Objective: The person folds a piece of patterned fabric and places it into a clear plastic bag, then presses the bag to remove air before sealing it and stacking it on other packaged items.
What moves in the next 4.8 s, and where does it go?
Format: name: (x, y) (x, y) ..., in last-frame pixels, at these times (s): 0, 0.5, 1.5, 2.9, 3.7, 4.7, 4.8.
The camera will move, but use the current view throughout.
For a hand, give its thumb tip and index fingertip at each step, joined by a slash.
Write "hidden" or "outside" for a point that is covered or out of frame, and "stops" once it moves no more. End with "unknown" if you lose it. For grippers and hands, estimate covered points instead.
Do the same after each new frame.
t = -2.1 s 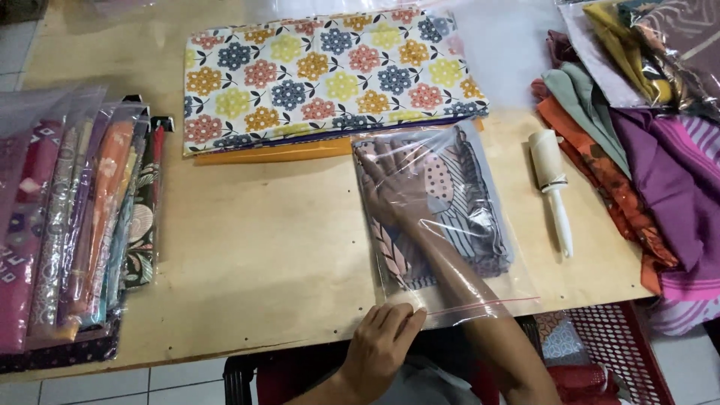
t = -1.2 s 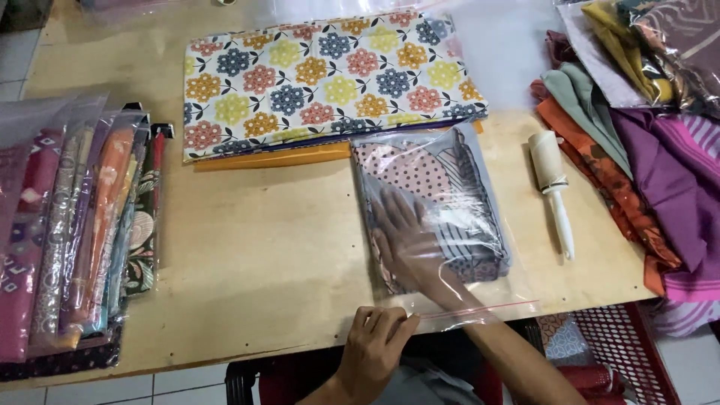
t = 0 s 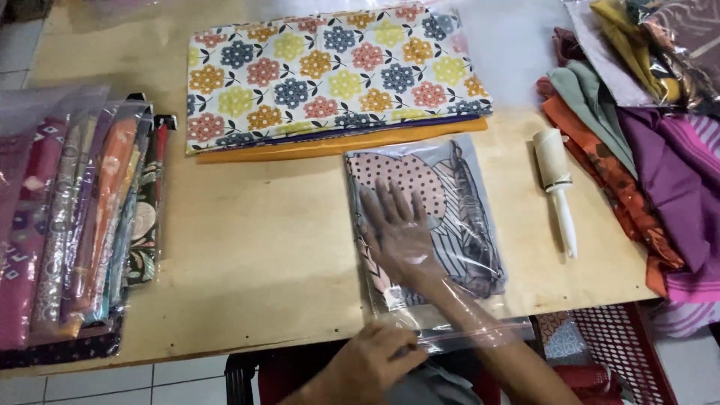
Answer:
left hand: (411, 358)/(422, 347) (405, 221)/(402, 184) (369, 200)/(379, 180) (368, 197)/(378, 184) (373, 198)/(380, 181) (386, 210)/(383, 183) (387, 214)/(382, 181)
right hand: (360, 225)/(362, 187) (403, 191)/(410, 161) (361, 262)/(366, 226) (363, 202)/(364, 174) (359, 242)/(362, 203) (394, 253)/(395, 215) (406, 255)/(409, 216)

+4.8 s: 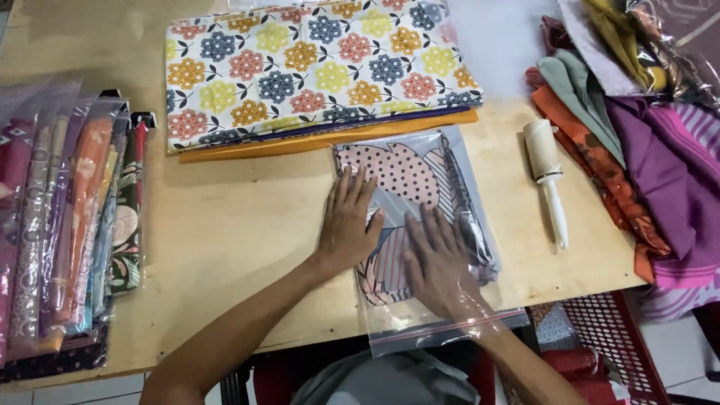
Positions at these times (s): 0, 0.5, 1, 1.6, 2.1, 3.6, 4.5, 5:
left hand: (381, 213)/(376, 180) (382, 214)/(376, 178) (382, 212)/(376, 177) (382, 214)/(377, 179) (394, 181)/(386, 145) (379, 202)/(374, 164) (389, 216)/(374, 164) (391, 177)/(371, 142)
right hand: (402, 255)/(403, 214) (438, 272)/(445, 258) (468, 305)/(470, 284) (464, 351)/(473, 356) (413, 168)/(417, 131) (406, 166)/(417, 139) (389, 171)/(395, 134) (391, 171)/(395, 135)

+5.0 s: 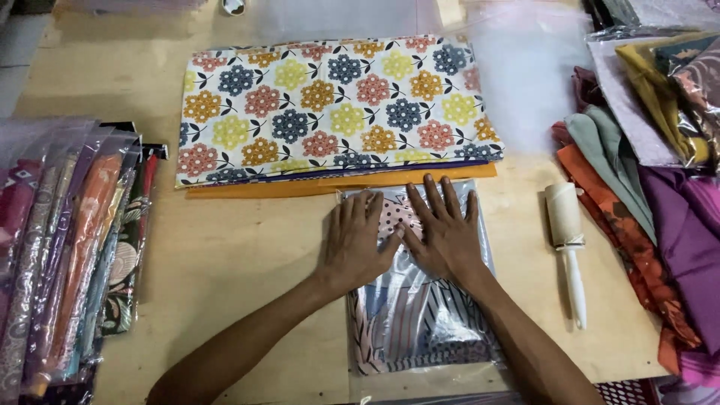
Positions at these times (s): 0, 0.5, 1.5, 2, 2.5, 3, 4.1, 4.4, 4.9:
clear zip bag with folded pink and grey patterned fabric: (422, 290) (424, 291) (423, 294) (424, 293) (423, 300) stops
left hand: (399, 236)/(381, 196) (400, 238)/(383, 195) (402, 239)/(385, 194) (402, 243)/(392, 197) (392, 248)/(389, 201) outside/(425, 370) (417, 404)/(418, 400) outside/(417, 397) outside
right hand: (400, 227)/(407, 187) (420, 212)/(441, 176) (436, 212)/(451, 173) (409, 221)/(422, 182) (418, 221)/(427, 181) (468, 315)/(452, 283) (370, 348)/(350, 325) (377, 355)/(352, 325) (377, 294)/(366, 265)

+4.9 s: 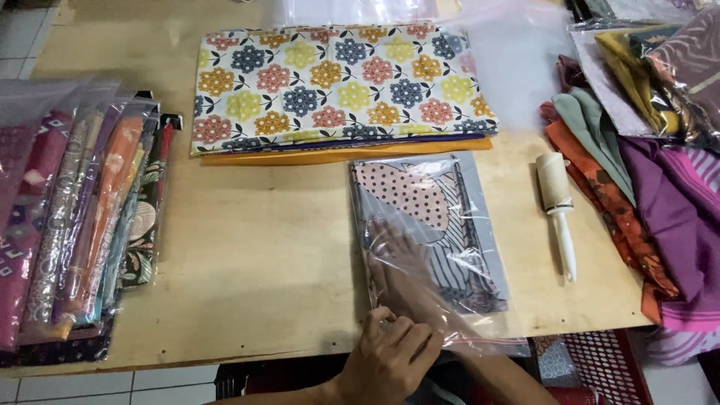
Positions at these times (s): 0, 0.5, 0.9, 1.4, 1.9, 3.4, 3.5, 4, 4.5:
left hand: (433, 333)/(437, 333) (431, 340)/(433, 338) (433, 340)/(444, 337) (429, 348)/(438, 336) (424, 339)/(433, 336) (415, 187)/(402, 156) (417, 188)/(404, 157) (417, 189)/(401, 160) (417, 192)/(398, 159)
right hand: (382, 256)/(372, 227) (368, 267)/(366, 231) (365, 197)/(366, 165) (355, 201)/(352, 168) (360, 229)/(360, 192) (429, 181)/(435, 148) (425, 183)/(431, 151) stops

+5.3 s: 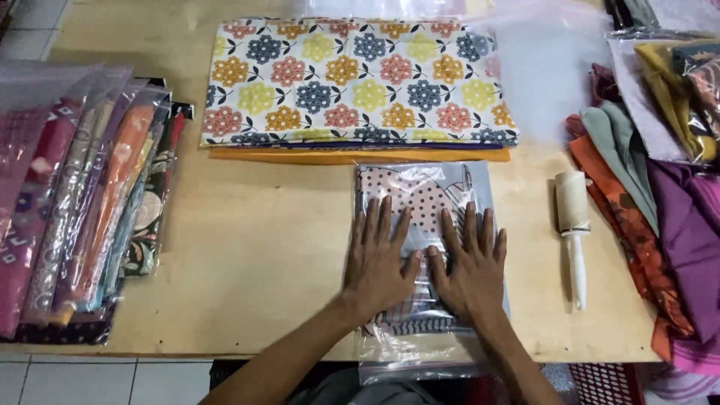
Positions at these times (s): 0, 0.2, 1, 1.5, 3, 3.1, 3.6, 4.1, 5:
left hand: (420, 253)/(408, 209) (420, 252)/(408, 207) (418, 187)/(411, 154) (414, 187)/(406, 159) (419, 188)/(404, 158) (418, 189)/(404, 158) (416, 189)/(401, 159) (416, 253)/(408, 216) (397, 340)/(408, 296)
right hand: (427, 248)/(440, 211) (426, 246)/(438, 209) (425, 191)/(433, 158) (424, 189)/(429, 161) (430, 192)/(441, 163) (430, 190)/(440, 162) (432, 190)/(442, 163) (444, 235)/(454, 208) (449, 321)/(457, 277)

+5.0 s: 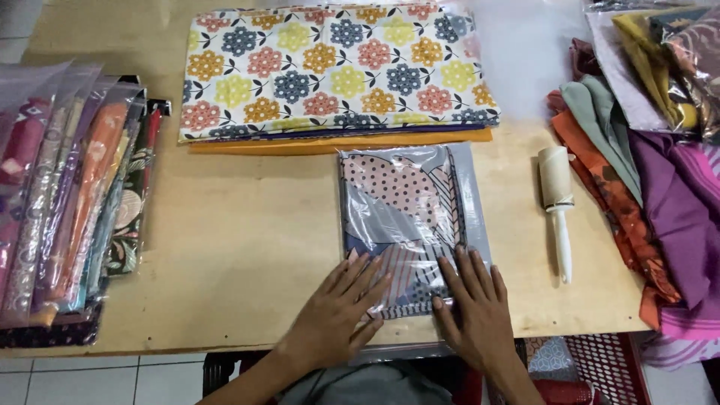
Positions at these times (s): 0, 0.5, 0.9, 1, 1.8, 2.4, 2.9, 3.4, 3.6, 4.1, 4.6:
left hand: (384, 321)/(393, 278) (373, 349)/(394, 340) (368, 345)/(376, 337) (367, 349)/(366, 343) (356, 345)/(352, 343) (352, 338)/(350, 339) (360, 343)/(360, 341) (367, 342)/(366, 342) (369, 345)/(368, 342) (367, 341)/(371, 341) (365, 336)/(366, 336)
right hand: (436, 301)/(442, 257) (425, 358)/(438, 304) (424, 357)/(416, 336) (428, 357)/(420, 337) (410, 355)/(406, 335) (390, 351)/(388, 335) (386, 354)/(387, 345) (388, 355)/(387, 343) (383, 351)/(384, 344) (379, 348)/(384, 346) (398, 354)/(396, 339)

